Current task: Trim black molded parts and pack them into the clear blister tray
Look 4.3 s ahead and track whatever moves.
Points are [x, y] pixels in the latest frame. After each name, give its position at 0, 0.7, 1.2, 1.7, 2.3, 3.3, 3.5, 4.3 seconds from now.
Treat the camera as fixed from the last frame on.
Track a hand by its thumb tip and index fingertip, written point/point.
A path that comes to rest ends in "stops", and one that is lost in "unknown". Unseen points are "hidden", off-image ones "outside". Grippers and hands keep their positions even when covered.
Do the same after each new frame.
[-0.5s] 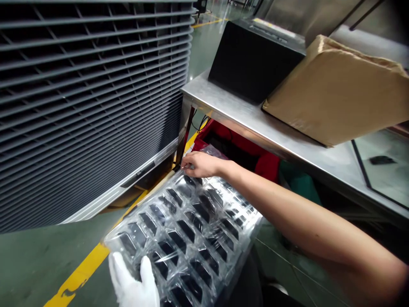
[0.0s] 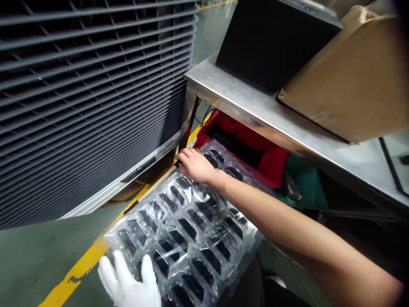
clear plastic blister tray cover sheet: [187, 229] [196, 232] [193, 228] [192, 230] stops
left hand: [147, 253]/[113, 248] [153, 261]/[147, 240] [149, 260]/[147, 240] [149, 259]/[148, 239] [152, 247]/[160, 227] [161, 182]/[164, 184] [162, 181]/[163, 184] [161, 182]/[164, 181]
right hand: [180, 164]/[177, 160] [177, 180]/[171, 175] [169, 186]/[170, 185] [164, 177]/[163, 178] [161, 175]/[167, 173] [192, 195]/[188, 191] [200, 194]/[196, 186] [189, 174]/[182, 169]

